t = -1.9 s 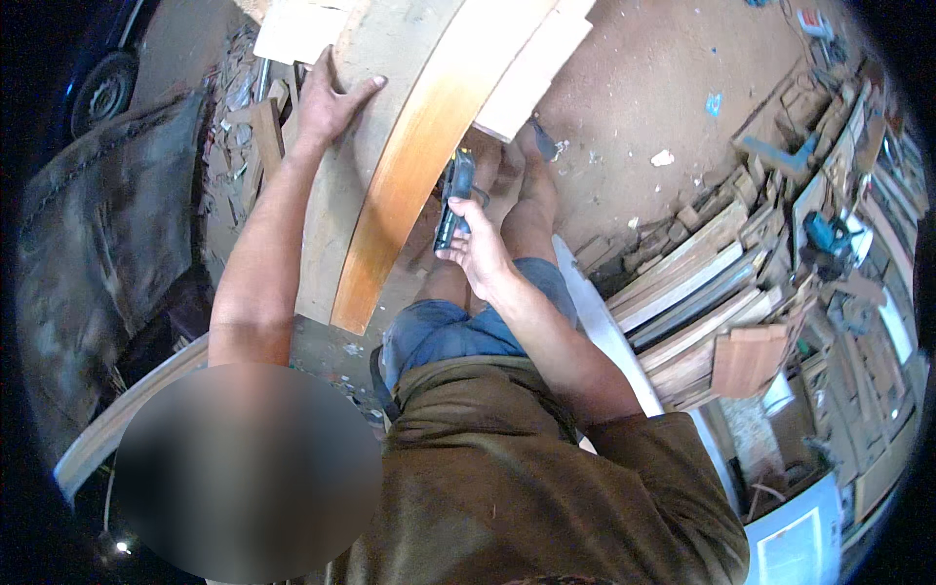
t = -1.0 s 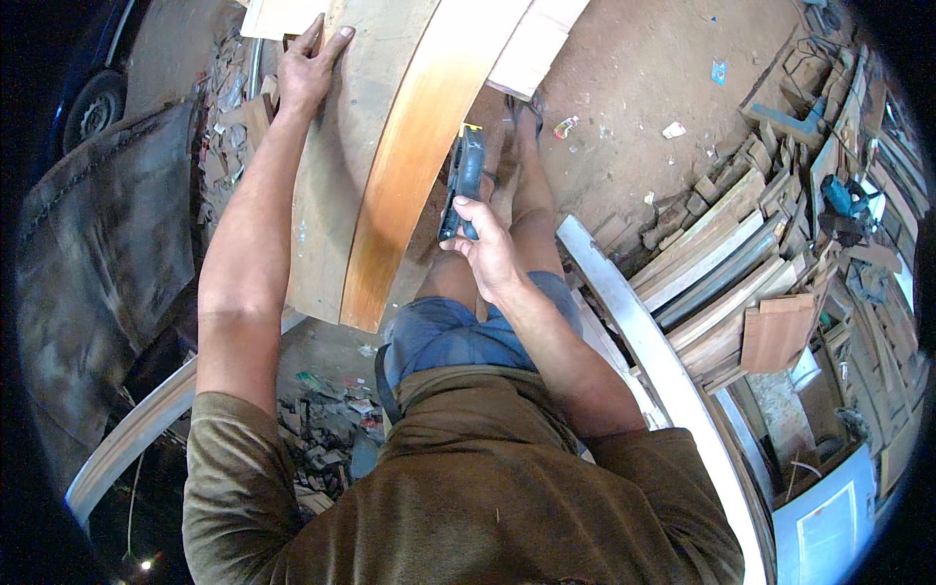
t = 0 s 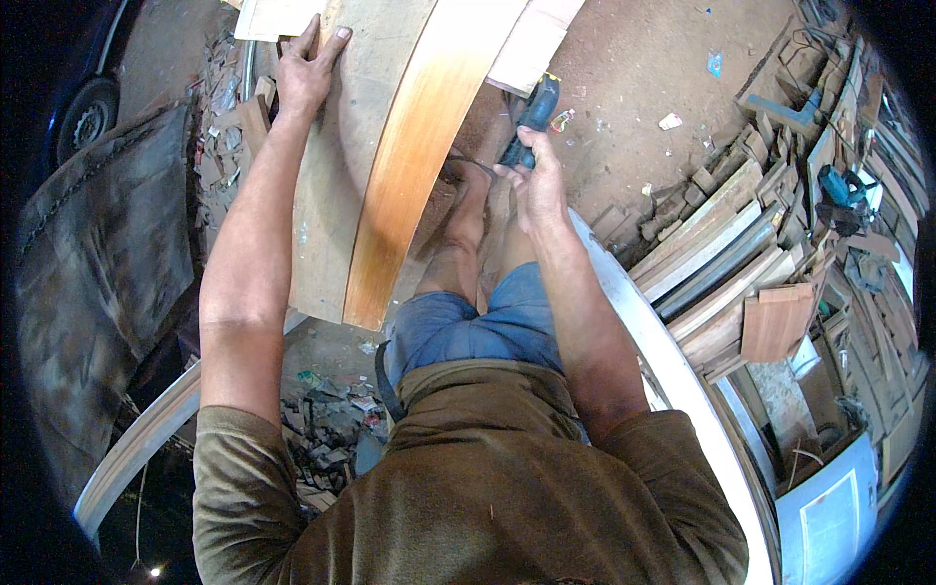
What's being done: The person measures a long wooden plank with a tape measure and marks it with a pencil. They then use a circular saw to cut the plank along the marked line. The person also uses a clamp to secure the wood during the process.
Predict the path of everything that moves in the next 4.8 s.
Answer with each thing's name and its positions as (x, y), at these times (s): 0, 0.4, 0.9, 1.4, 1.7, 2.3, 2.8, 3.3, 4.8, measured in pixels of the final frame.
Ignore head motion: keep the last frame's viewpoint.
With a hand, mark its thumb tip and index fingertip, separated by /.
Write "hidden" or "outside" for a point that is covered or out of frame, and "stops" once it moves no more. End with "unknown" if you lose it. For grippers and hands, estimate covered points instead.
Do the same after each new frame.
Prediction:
black spring clamp with yellow tips: (531, 121) (529, 120) (530, 122) (532, 125) (500, 160) (480, 150) (476, 150) (342, 148) (301, 88)
left hand: (350, 34)/(316, 19) (348, 36)/(315, 20) (348, 36)/(315, 19) (353, 35)/(318, 19) (346, 36)/(317, 21) (343, 38)/(314, 23) (351, 36)/(319, 22) (350, 129)/(337, 108) outside
right hand: (530, 130)/(519, 127) (525, 128)/(512, 126) (524, 129)/(516, 127) (521, 130)/(513, 129) (478, 170)/(476, 166) (460, 162)/(460, 160) (461, 171)/(464, 163) (320, 194)/(335, 148) (247, 109)/(264, 101)

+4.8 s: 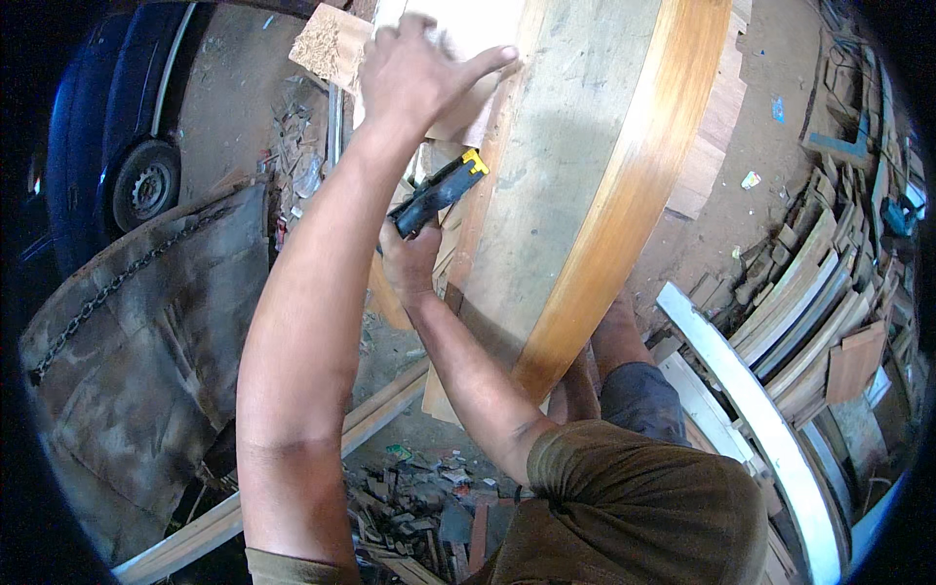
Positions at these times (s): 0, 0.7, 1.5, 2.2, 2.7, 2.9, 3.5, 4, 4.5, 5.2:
black spring clamp with yellow tips: (437, 195) (448, 170) (460, 166) (471, 150) (454, 193) (454, 193) (454, 193) hidden hidden hidden
left hand: (508, 69)/(420, 24) (511, 89)/outside (511, 90)/(437, 0) (488, 158)/(468, 146) unknown
right hand: (378, 218)/(395, 207) (387, 179)/(408, 178) (410, 182)/(422, 181) (538, 167)/(541, 123) (597, 208)/(600, 158) (720, 268)/(721, 225) (860, 188)/(849, 151) unknown

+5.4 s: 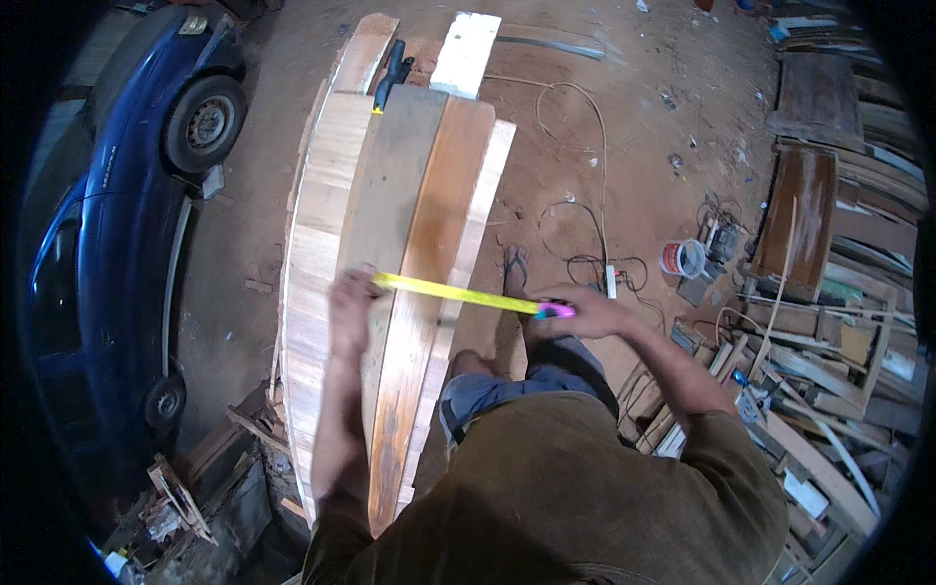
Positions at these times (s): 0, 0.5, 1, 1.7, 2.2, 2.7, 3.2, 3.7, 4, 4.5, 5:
blue and pink tape measure: (554, 310) (660, 190) (554, 177) (521, 192) (519, 192) (520, 192) (512, 368) (456, 435) (442, 453) stops
left hand: (367, 270)/(374, 272) (352, 124)/(354, 128) (330, 116)/(331, 118) (315, 139)/(316, 145) (315, 142)/(315, 147) (309, 146)/(310, 146) (320, 321)/(319, 315) (291, 367)/(294, 364) stops
right hand: (544, 325)/(534, 299) (651, 203)/(642, 193) (543, 177)/(542, 167) (511, 188)/(513, 172) (509, 192)/(512, 173) (513, 200)/(514, 182) (511, 378)/(505, 354) (448, 440)/(450, 420) (438, 453)/(444, 433) stops

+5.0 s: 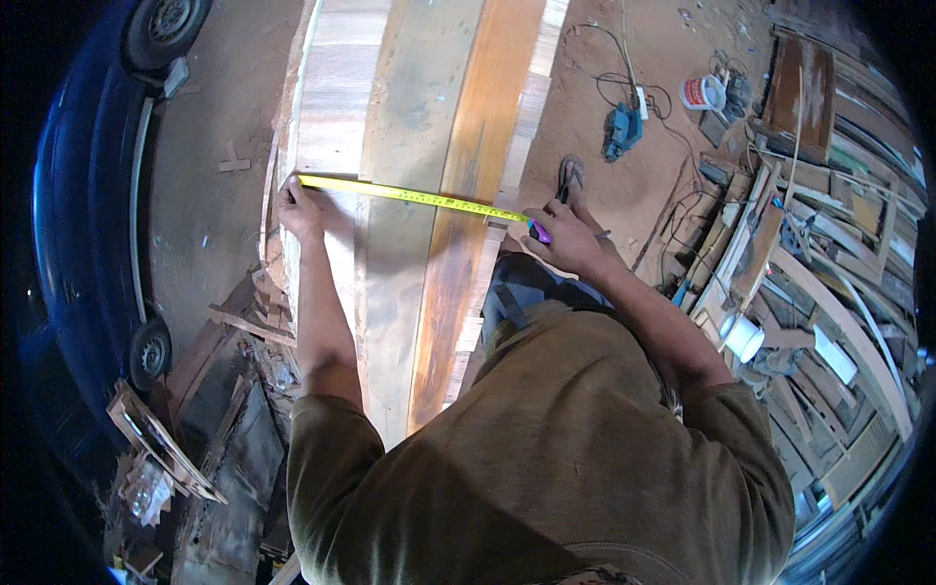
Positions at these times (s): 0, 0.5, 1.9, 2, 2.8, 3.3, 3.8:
blue and pink tape measure: (538, 231) (535, 232) (715, 311) (722, 317) stops
left hand: (293, 177)/(295, 177) (292, 176)/(295, 175) (834, 402)/(833, 391) (834, 400)/(834, 389) (664, 337)/(660, 329) (563, 338)/(551, 328) (599, 332)/(581, 331)
right hand: (527, 242)/(532, 219) (525, 241)/(526, 214) (714, 312)/(719, 315) (713, 314)/(718, 315) (660, 316)/(670, 311) (630, 324)/(635, 321) (648, 368)/(646, 360)

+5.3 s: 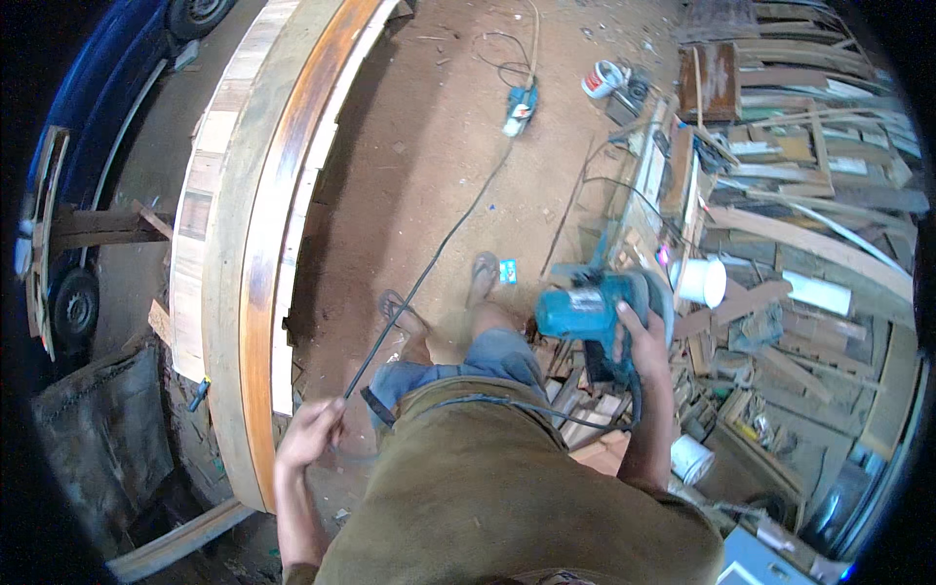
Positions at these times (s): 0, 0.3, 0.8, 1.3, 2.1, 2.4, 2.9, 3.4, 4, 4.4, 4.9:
teal circular saw: (607, 314) (503, 336) (436, 408) (356, 491) (308, 527) (297, 532) (262, 495) (242, 467) (238, 461) (238, 457) (244, 445)
white power strip: (516, 120) (394, 172) (369, 239) stops
left hand: (339, 403)/(337, 433) (326, 484)/(337, 501) (342, 487)/(349, 493) outside outside outside (222, 508)/(228, 512) (243, 475)/(254, 472) (258, 489)/(279, 491) (256, 483)/(278, 483) (273, 491)/(276, 482)
right hand: (622, 304)/(616, 311) (528, 325)/(528, 319) (462, 400)/(463, 388) (383, 495)/(380, 481) (329, 530)/(331, 525) (321, 533)/(324, 527) (276, 493)/(277, 481) (246, 467)/(249, 455) (241, 458)/(246, 448) (236, 454)/(242, 442) (229, 443)/(237, 431)

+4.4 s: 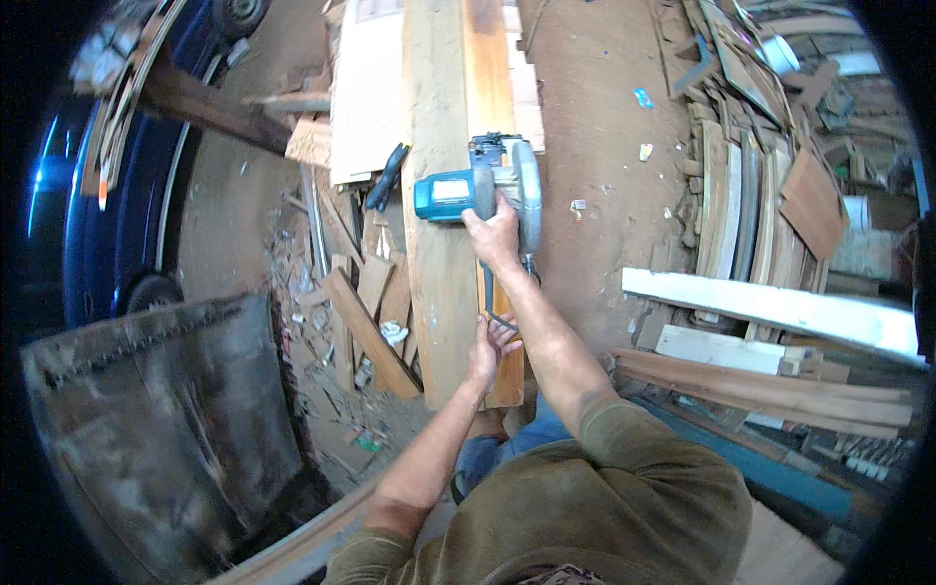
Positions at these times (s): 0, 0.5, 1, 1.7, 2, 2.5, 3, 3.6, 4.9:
black spring clamp with yellow tips: (388, 177) (388, 177) (388, 177) (388, 177) (388, 177) hidden hidden hidden (347, 195)
teal circular saw: (481, 192) (473, 179) (468, 168) (464, 159) (461, 156) (443, 139) (427, 110) (429, 109) (444, 158)
left hand: (479, 315)/(511, 315) (515, 311)/(513, 303) (502, 304)/(496, 293) (477, 144)/(474, 123) (475, 139)/(467, 120) (443, 120)/(428, 95) (415, 92)/(399, 68) (415, 96)/(394, 66) (339, 203)/(337, 200)
right hand: (468, 210)/(475, 192) (456, 189)/(469, 172) (451, 175)/(466, 165) (542, 301)/(552, 281) (578, 286)/(580, 278) (584, 240)/(580, 235) (574, 252)/(569, 242) (570, 270)/(564, 257) (510, 324)/(512, 336)

